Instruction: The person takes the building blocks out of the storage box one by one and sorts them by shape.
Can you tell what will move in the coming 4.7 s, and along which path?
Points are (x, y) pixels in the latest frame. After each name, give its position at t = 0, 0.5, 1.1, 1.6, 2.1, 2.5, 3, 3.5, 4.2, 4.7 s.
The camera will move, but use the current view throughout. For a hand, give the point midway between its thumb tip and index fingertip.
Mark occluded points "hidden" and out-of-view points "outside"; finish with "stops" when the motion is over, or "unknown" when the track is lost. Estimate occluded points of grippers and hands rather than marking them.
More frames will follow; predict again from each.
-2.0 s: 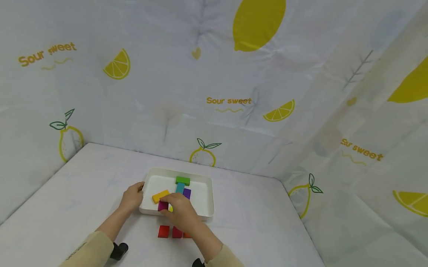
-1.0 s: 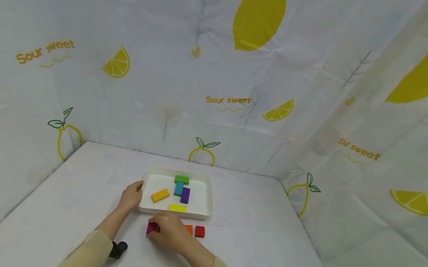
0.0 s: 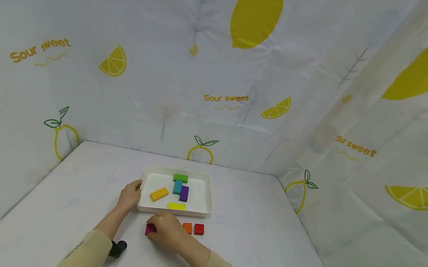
purple rectangular block: (184, 194) (184, 194) (184, 194) (184, 194) (185, 193) (185, 193) (185, 192) (184, 193) (186, 193) (192, 201)
right hand: (150, 232) (149, 231) (172, 201) (189, 193) (187, 193) (187, 193) (186, 194) (186, 194) (188, 195) (196, 204)

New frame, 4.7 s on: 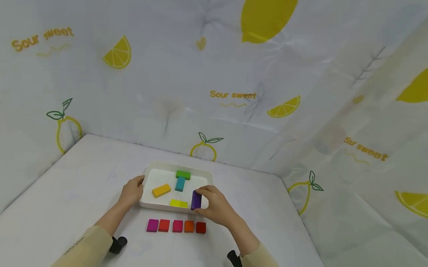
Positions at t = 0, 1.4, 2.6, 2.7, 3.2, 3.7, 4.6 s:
purple rectangular block: (196, 200) (201, 251) stops
right hand: (199, 202) (202, 256) (197, 211) (194, 204) (185, 197) (183, 203) (185, 200)

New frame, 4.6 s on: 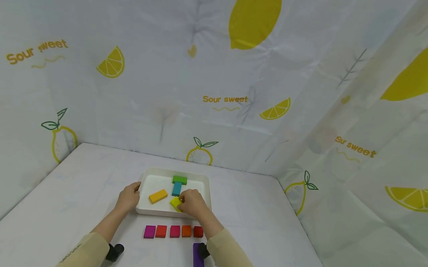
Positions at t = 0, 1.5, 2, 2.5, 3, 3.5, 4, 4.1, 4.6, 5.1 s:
bright yellow rectangular block: (177, 204) (178, 204) (178, 204) (179, 204) (182, 200) (182, 215) (183, 241) (184, 245) (184, 255) (184, 255)
right hand: (182, 205) (182, 206) (181, 206) (181, 206) (185, 203) (184, 217) (184, 245) (185, 249) (183, 259) (182, 258)

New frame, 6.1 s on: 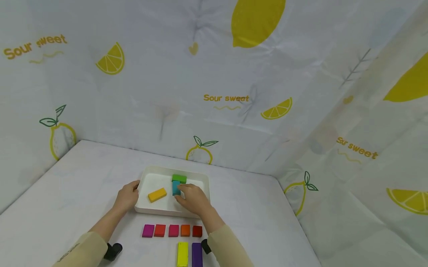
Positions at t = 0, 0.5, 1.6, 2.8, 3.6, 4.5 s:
teal rectangular block: (176, 188) (176, 188) (176, 196) (176, 191) (172, 229) (168, 254)
right hand: (180, 193) (177, 196) (178, 197) (177, 193) (172, 232) (165, 260)

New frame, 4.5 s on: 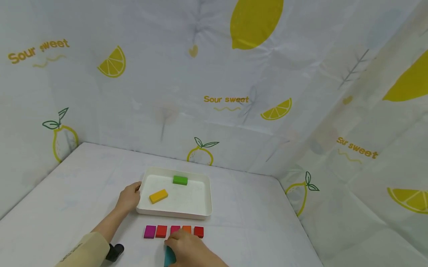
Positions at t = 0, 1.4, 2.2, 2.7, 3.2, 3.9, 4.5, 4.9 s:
golden yellow rectangular block: (158, 196) (158, 196) (158, 196) (156, 196) (156, 196) (160, 194) (167, 199) (160, 218)
right hand: (167, 261) (167, 202) (165, 195) (159, 201) (162, 201) (165, 199) (171, 201) (162, 220)

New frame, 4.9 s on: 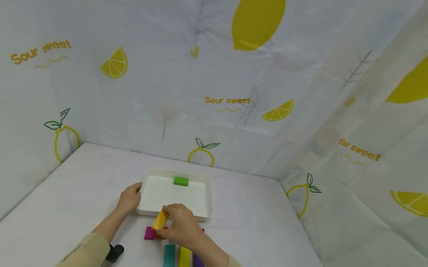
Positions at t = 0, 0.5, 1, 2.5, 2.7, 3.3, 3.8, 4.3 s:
golden yellow rectangular block: (160, 220) (156, 243) (153, 257) stops
right hand: (162, 222) (157, 245) (151, 262) (150, 263) (152, 253) (183, 190) (186, 189) (187, 189)

